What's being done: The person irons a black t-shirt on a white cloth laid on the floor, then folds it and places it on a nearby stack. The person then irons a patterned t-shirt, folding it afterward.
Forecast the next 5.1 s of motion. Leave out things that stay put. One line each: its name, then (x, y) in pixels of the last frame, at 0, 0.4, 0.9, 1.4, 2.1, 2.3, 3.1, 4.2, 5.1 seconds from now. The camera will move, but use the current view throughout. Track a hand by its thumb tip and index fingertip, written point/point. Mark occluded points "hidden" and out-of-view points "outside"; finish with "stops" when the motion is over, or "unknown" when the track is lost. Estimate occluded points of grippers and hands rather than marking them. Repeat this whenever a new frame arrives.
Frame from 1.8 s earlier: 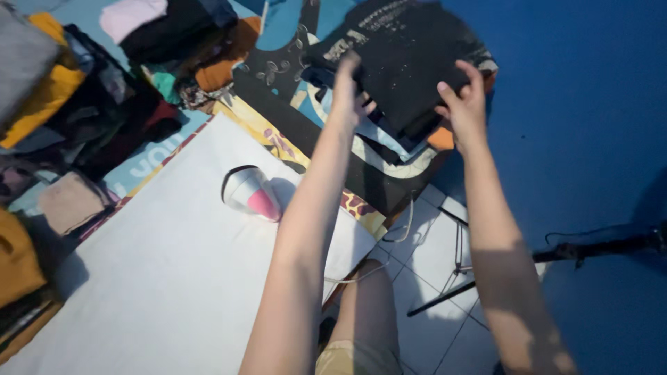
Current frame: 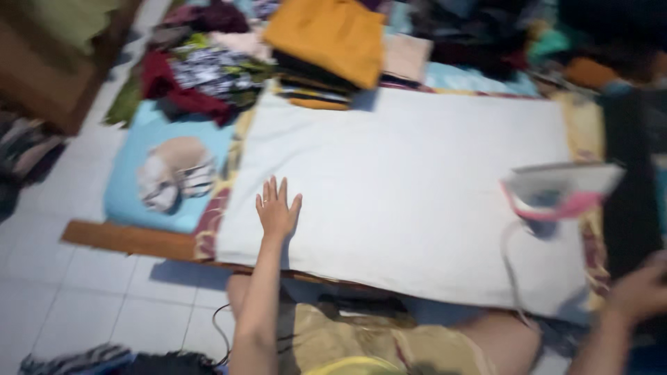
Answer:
black, white and neon yellow patterned long-sleeve shirt: (216, 71) (216, 71) (200, 58) (263, 158) (351, 226) (344, 229) (356, 240) (354, 141) (305, 187)
left hand: (300, 197)/(286, 177) (273, 194)/(258, 178) (273, 200)/(256, 180) (263, 201)/(247, 181) (328, 219)/(304, 198) (336, 242)/(316, 217) (382, 271)/(363, 231) unknown
right hand: (646, 256)/(665, 253) (351, 157)/(350, 153) (251, 83)/(251, 78) (416, 210)/(427, 212) (412, 248)/(438, 231) (422, 236)/(430, 230) (499, 267)/(504, 261) (662, 185)/outside (474, 245)/(492, 226)

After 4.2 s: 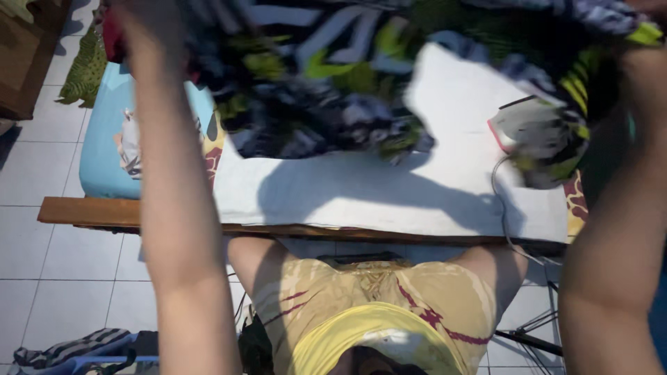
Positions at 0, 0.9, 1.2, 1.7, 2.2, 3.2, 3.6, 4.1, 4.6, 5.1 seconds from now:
black, white and neon yellow patterned long-sleeve shirt: (344, 73) (296, 134) (295, 139) stops
pink and white iron: (523, 125) (523, 125) (523, 125) (523, 125) (523, 125) (591, 117) (644, 173) (373, 163) (368, 165) (371, 114)
right hand: (647, 72)/(652, 57) (469, 164)/(485, 144) (503, 207)/(527, 190) (554, 219)/(562, 209) (513, 184)/(528, 187) (599, 137)/(611, 134) (608, 188)/(637, 174) (363, 166)/(373, 149) (357, 172)/(372, 154) (356, 117)/(374, 106)

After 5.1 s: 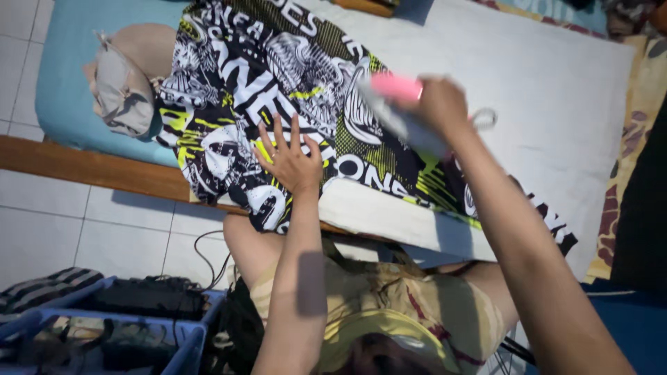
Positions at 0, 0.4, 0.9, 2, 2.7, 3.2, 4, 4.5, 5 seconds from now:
black, white and neon yellow patterned long-sleeve shirt: (297, 104) (297, 104) (297, 104) (297, 104) (297, 104) (297, 104) (297, 104) (316, 126) (404, 1)
pink and white iron: (409, 109) (398, 146) (396, 143) (513, 200) (526, 244) (534, 224) outside outside outside
left hand: (303, 137)/(295, 114) (302, 138)/(294, 115) (304, 138)/(295, 113) (377, 143)/(376, 119) (362, 141)/(355, 116) (362, 142)/(352, 114) (360, 105)/(381, 74) outside outside
right hand: (388, 108)/(412, 97) (387, 150)/(408, 132) (385, 146)/(407, 131) (472, 177)/(495, 182) (465, 223)/(480, 219) (483, 196)/(495, 200) (610, 206)/(642, 192) (583, 244)/(590, 243) outside

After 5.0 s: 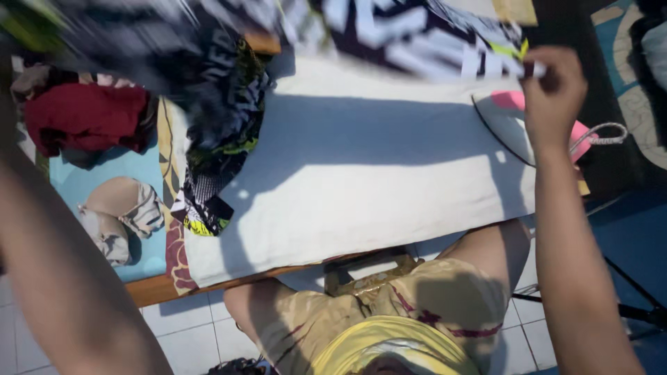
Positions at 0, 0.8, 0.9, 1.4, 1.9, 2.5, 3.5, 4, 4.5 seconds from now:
black, white and neon yellow patterned long-sleeve shirt: (229, 63) (265, 173) (265, 173) (253, 183) (270, 177) (259, 172) stops
pink and white iron: (518, 125) (512, 117) (508, 117) (464, 139) (291, 219) (332, 207) (309, 200) (469, 158) (422, 166)
left hand: (29, 57)/(2, 25) (218, 241)/(213, 239) (223, 233)/(221, 238) (245, 241)/(230, 234) (226, 238)/(223, 243) (252, 211)/(247, 198) (240, 208)/(222, 193) (326, 174)/(305, 154) (285, 189)/(263, 174)
right hand: (530, 75)/(527, 60) (534, 144)/(540, 128) (535, 123)/(550, 103) (475, 142)/(494, 121) (298, 223)/(304, 205) (346, 210)/(348, 193) (309, 204)/(324, 180) (463, 147)/(492, 150) (410, 166)/(432, 158)

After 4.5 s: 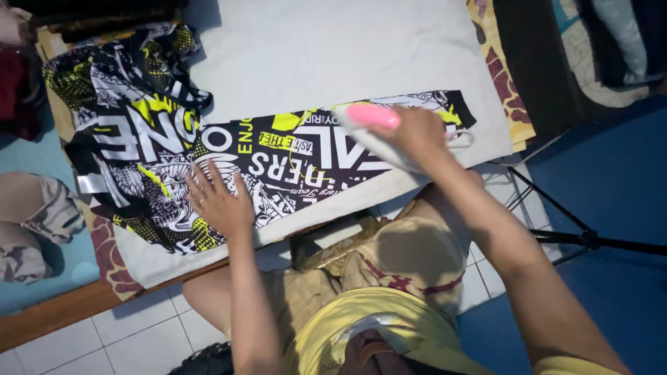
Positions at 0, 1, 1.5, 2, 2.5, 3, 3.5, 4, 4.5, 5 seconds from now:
black, white and neon yellow patterned long-sleeve shirt: (203, 151) (234, 147) (267, 147) (145, 146) (70, 175) (215, 162) (212, 165) (211, 162) (210, 158) (216, 165)
pink and white iron: (384, 132) (484, 55) (511, 50) stops
left hand: (237, 174)/(208, 160) (136, 191)/(144, 183) (187, 137)/(196, 154) outside outside (38, 152)/outside (255, 176)/(259, 152) (246, 189)/(263, 159) (251, 188)/(260, 170) (250, 193)/(254, 190)
right hand: (370, 130)/(391, 118) (506, 37)/(522, 32) (319, 126)/(330, 62) (349, 65)/(336, 44) (506, 99)/(509, 87) (488, 80)/(456, 108) (470, 117)/(488, 110) (473, 129)/(487, 126) (516, 145)/(526, 129) (487, 131)/(506, 125)

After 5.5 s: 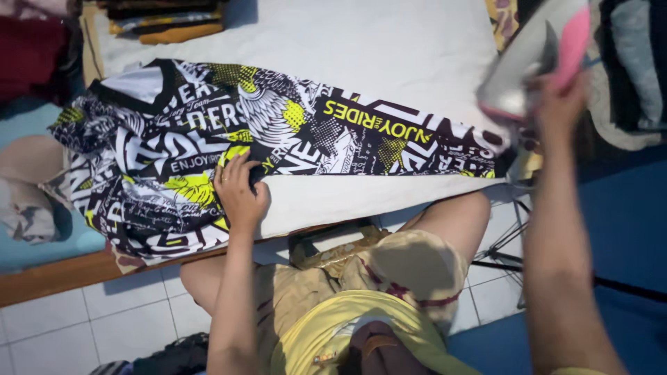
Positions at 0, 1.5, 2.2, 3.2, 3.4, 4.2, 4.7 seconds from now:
black, white and neon yellow patterned long-sleeve shirt: (224, 141) (224, 141) (224, 141) (224, 141) (255, 141) (131, 36) (252, 126)
pink and white iron: (540, 60) (266, 79) (419, 121) (468, 71) (475, 62) (474, 50) (474, 50)
left hand: (256, 183)/(255, 163) (251, 187)/(239, 184) (250, 187)/(238, 182) (255, 109)/(256, 66) (248, 94)/(237, 68) outside (205, 189)/(199, 185)
right hand: (547, 79)/(555, 76) (273, 71)/(294, 58) (413, 108)/(443, 111) (466, 64)/(478, 58) (471, 55)/(488, 40) (507, 9)/outside (492, 132)/(480, 134)

